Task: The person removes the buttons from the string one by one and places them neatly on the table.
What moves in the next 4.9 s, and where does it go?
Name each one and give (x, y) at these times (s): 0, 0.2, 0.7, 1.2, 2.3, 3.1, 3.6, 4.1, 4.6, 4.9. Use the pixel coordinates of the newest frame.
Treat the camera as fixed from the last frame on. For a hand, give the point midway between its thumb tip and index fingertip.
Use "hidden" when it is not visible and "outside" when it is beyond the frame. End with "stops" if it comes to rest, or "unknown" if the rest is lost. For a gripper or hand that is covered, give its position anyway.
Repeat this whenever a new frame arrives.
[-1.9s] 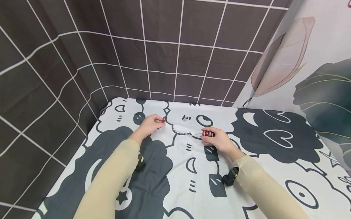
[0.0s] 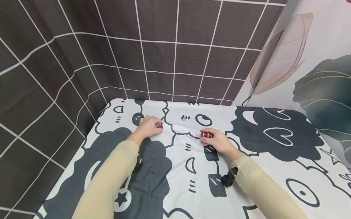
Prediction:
red button: hidden hidden hidden hidden hidden (200, 134) (190, 129) (187, 129) (181, 127) (176, 125)
left hand: (164, 126) (165, 125) (176, 123) (192, 129) (203, 135) (204, 135) (199, 132) (194, 132) (188, 130) (183, 127)

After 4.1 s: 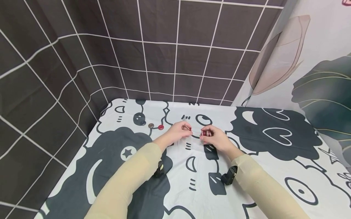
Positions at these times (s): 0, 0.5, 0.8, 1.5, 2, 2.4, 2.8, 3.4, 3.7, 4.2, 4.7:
red button: (187, 128) (181, 126) (177, 124) (172, 122) (168, 120) (167, 120) (170, 122) (169, 127) stops
left hand: (195, 131) (189, 129) (184, 127) (179, 125) (174, 123) (173, 122) (173, 124) (173, 129) (173, 129) (174, 128) (188, 126)

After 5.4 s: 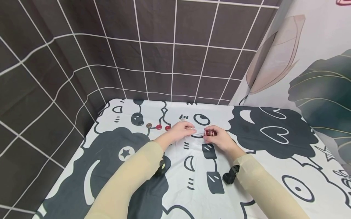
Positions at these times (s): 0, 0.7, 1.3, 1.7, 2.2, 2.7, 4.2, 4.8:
pale pink button: hidden hidden hidden hidden (200, 132) (197, 131) (179, 124) (174, 122)
left hand: (198, 130) (204, 133) (206, 134) (206, 135) (206, 135) (204, 133) (186, 126) (181, 124)

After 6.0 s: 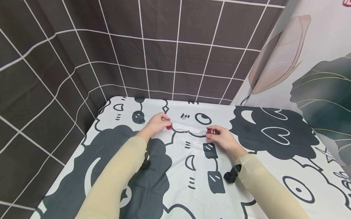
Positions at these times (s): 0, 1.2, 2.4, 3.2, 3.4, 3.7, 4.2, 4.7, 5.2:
pale pink button: (166, 119) (142, 119) (139, 125) (138, 126) (138, 125) hidden hidden hidden (139, 126)
left hand: (171, 121) (146, 120) (141, 126) (140, 126) (139, 124) (143, 120) (151, 119) (160, 120) (170, 121)

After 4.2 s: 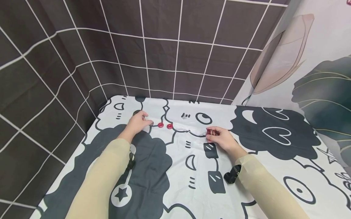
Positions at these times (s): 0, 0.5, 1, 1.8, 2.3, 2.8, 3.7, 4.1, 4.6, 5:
left hand: (151, 119) (160, 120) (171, 120) (191, 124) (195, 124) (201, 127) (206, 131) (207, 132) (204, 131) (202, 130)

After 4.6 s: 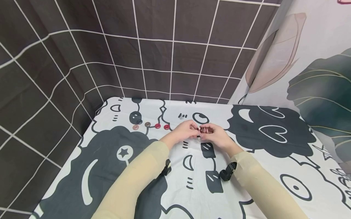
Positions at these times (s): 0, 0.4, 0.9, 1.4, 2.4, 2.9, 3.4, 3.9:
dark red button: (197, 128) (195, 128) (194, 128) (192, 126) (187, 124) (183, 124) (179, 122) (176, 121)
left hand: (201, 131) (199, 130) (198, 130) (195, 128) (190, 126) (186, 126) (182, 124) (179, 123)

